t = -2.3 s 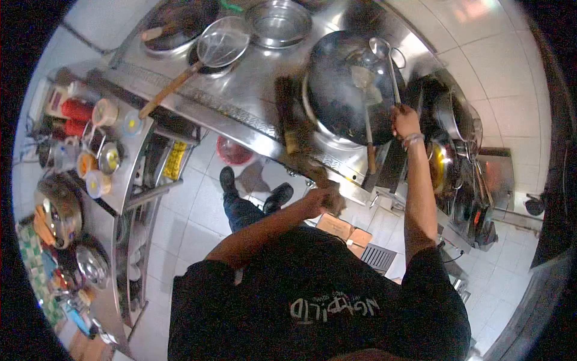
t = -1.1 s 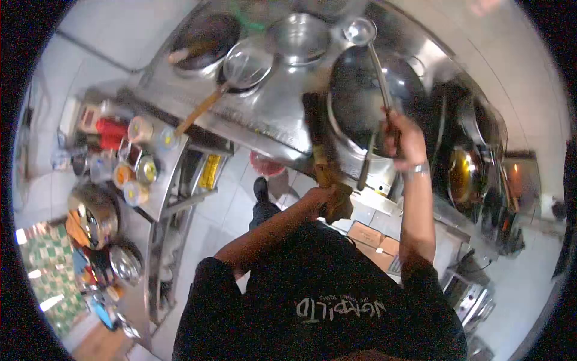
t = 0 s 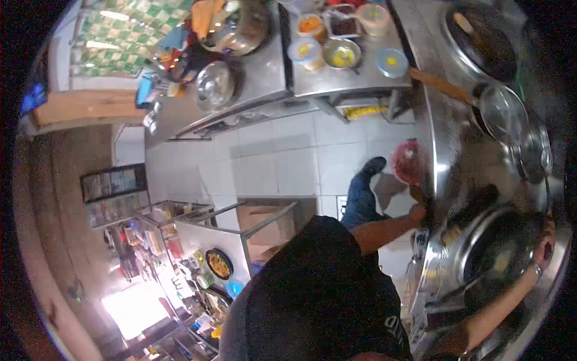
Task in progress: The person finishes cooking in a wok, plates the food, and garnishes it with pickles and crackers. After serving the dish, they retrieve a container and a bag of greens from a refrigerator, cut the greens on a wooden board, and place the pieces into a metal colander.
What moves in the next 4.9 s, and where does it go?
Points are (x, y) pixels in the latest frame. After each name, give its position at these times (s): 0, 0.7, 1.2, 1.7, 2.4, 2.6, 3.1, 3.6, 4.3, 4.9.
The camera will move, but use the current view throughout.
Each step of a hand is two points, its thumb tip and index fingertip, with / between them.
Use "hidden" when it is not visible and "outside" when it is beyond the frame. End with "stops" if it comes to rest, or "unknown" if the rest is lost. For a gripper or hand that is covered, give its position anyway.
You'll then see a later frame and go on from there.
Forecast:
long steel ladle: (547, 194) (473, 326) (461, 334) outside (491, 195) (478, 194) (472, 205) (472, 205) (472, 205) hidden
brown cloth: (417, 197) (402, 211) (407, 229) (408, 227) (359, 172) (331, 167) (471, 221) (483, 247) (474, 264) hidden
left hand: (428, 202)/(432, 203) (416, 222)/(418, 226) (415, 229)/(417, 233) (411, 228)/(415, 231) (361, 178)/(359, 169) (331, 176)/(337, 181) (461, 242)/(468, 229) (470, 269)/(489, 265) (272, 274)/(272, 265) (227, 266)/(231, 270)
right hand: (552, 228)/(553, 223) outside/(451, 350) outside/(424, 356) outside (453, 202)/(449, 203) (448, 197)/(451, 202) (451, 290)/(449, 270) (425, 309)/(423, 303) (381, 243)/(382, 237) (296, 224)/(306, 213)

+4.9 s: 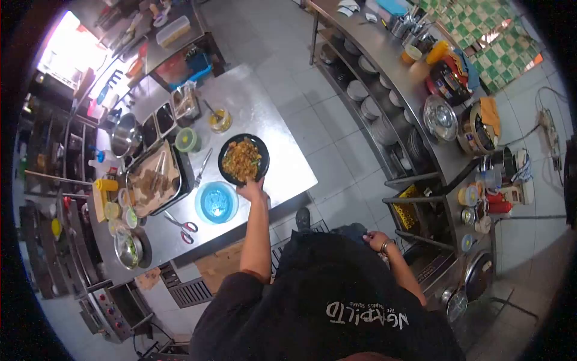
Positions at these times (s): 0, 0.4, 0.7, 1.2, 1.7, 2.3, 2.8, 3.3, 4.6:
black plate of fried noodles: (243, 160) (276, 158) (351, 115) (386, 60) (337, 22) (308, 4) outside outside outside
white paper order slip: hidden (344, 12) (344, 12) (344, 12) (344, 12) (344, 12) (343, 12) outside hidden
left hand: (251, 171)/(240, 175) (269, 175)/(257, 173) (335, 136)/(326, 126) (355, 53)/(366, 56) (307, 17)/(320, 21) (281, 4)/(288, 12) outside outside outside
right hand: (363, 234)/(367, 233) (346, 173)/(345, 168) (375, 89)/(359, 99) (408, 50)/(394, 48) (361, 14)/(348, 16) outside (345, 17)/(342, 18) outside outside

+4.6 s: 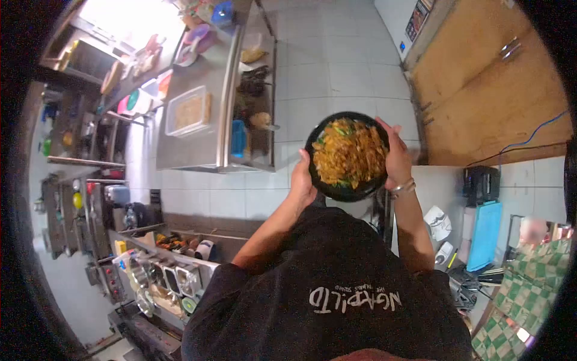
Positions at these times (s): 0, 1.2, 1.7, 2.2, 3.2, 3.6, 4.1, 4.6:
black plate of fried noodles: (348, 156) (244, 33) (224, 55) (222, 60) (217, 47) stops
metal spoon: hidden (219, 9) (219, 9) (222, 17) (209, 28) outside (222, 5) (219, 14)
blue rectangular lid: (222, 12) (222, 12) (222, 12) (222, 12) (223, 18) outside (238, 4) (239, 5)
left hand: (300, 147)/(324, 150) (225, 41)/(236, 41) (213, 58)/(224, 58) (210, 65)/(220, 69) (231, 19)/(225, 31) (232, 22)/(226, 35) (239, 32)/(239, 41) (251, 31)/(257, 35)
right hand: (397, 126)/(375, 120) (251, 3)/(246, 16) (230, 8)/(227, 8) (224, 14)/(221, 17) (216, 25)/(207, 30) outside (228, 3)/(226, 4) (225, 14)/(226, 15)

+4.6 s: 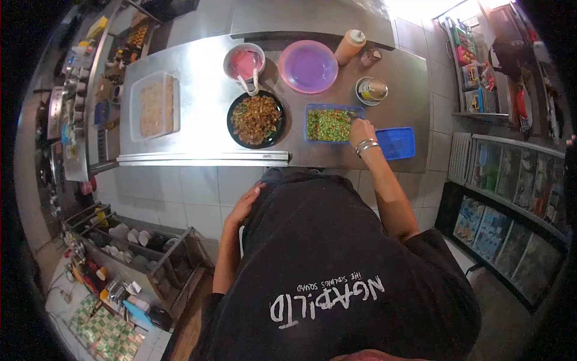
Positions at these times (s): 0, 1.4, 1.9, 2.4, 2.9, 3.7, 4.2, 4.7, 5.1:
metal spoon: (353, 117) (327, 124) (331, 123) (341, 138) (275, 135) (268, 141) (301, 124) (321, 132) (320, 133)
spoonful of diced pickles: hidden hidden hidden (330, 130) (267, 132) (265, 140) stops
left hand: (258, 188)/(265, 186) (249, 182)/(249, 177) (252, 182)/(250, 175) (244, 139)/(240, 136) (233, 142)/(231, 138) (254, 151)/(254, 147) (262, 153)/(262, 147) (248, 160)/(245, 157) (245, 166)/(242, 163)
right hand: (354, 126)/(356, 127) (335, 128)/(329, 120) (343, 125)/(337, 121) (355, 139)/(349, 135) (293, 134)/(284, 131) (290, 146)/(276, 134) (326, 139)/(320, 130) (336, 133)/(333, 130) (334, 136)/(332, 132)

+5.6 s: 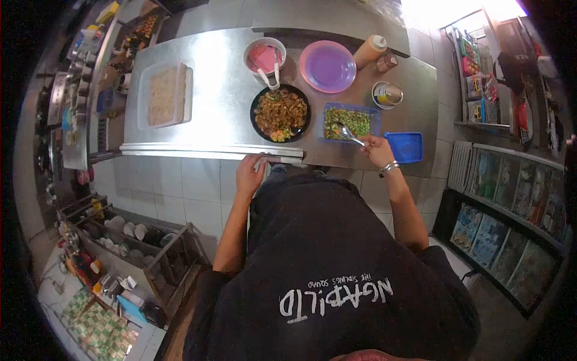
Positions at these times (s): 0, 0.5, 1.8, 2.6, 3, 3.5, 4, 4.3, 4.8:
metal spoon: (348, 134) (331, 131) (361, 126) (418, 174) (397, 125) (382, 125) (373, 117) (356, 120) (361, 123)
blue rectangular lid: (404, 147) (404, 147) (404, 147) (398, 167) (365, 123) (351, 125) stops
left hand: (265, 158)/(263, 153) (267, 156)/(265, 148) (303, 149)/(301, 140) (391, 169)/(382, 157) (349, 122)/(342, 112) (327, 124)/(323, 117) (322, 118)/(317, 110) (328, 110)/(317, 107) (323, 123)/(309, 122)
right hand: (364, 141)/(358, 138) (350, 138)/(342, 133) (381, 142)/(379, 130) (408, 178)/(411, 182) (391, 136)/(394, 139) (378, 137)/(385, 144) (374, 132)/(382, 132) (370, 130)/(376, 126) (361, 121)/(367, 112)

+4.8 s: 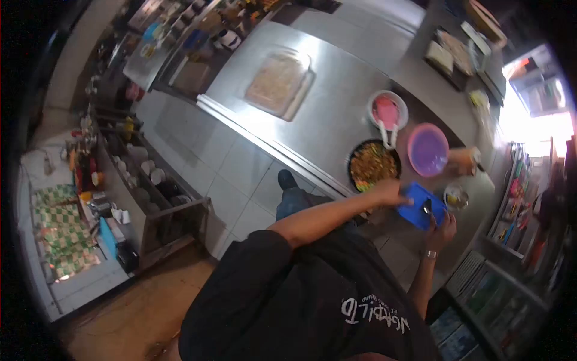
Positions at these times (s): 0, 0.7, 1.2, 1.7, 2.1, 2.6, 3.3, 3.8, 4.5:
clear rectangular food box: (278, 81) (278, 81) (278, 81) (278, 81) (278, 81) (244, 71) (238, 70) stops
round pink ribbed lid: hidden hidden hidden hidden hidden (209, 181) (301, 89) (294, 90) (288, 88)
round clear cracker tub: hidden hidden hidden hidden hidden (210, 168) (309, 75) (279, 83) (279, 83)
left hand: (412, 202)/(398, 192) (259, 186)/(258, 185) (269, 106)/(270, 104) (257, 120)/(259, 119) (247, 123)/(247, 122) (198, 205)/(196, 199) (260, 95)/(262, 92) (289, 131)/(290, 96) (279, 132)/(282, 103)
right hand: (434, 213)/(442, 209) (304, 121)/(308, 111) (307, 120)/(316, 117) (303, 126)/(306, 120) (306, 116)/(310, 115) (250, 83)/(273, 75) (344, 105)/(351, 99) (337, 81)/(350, 75) (348, 101)/(352, 97)

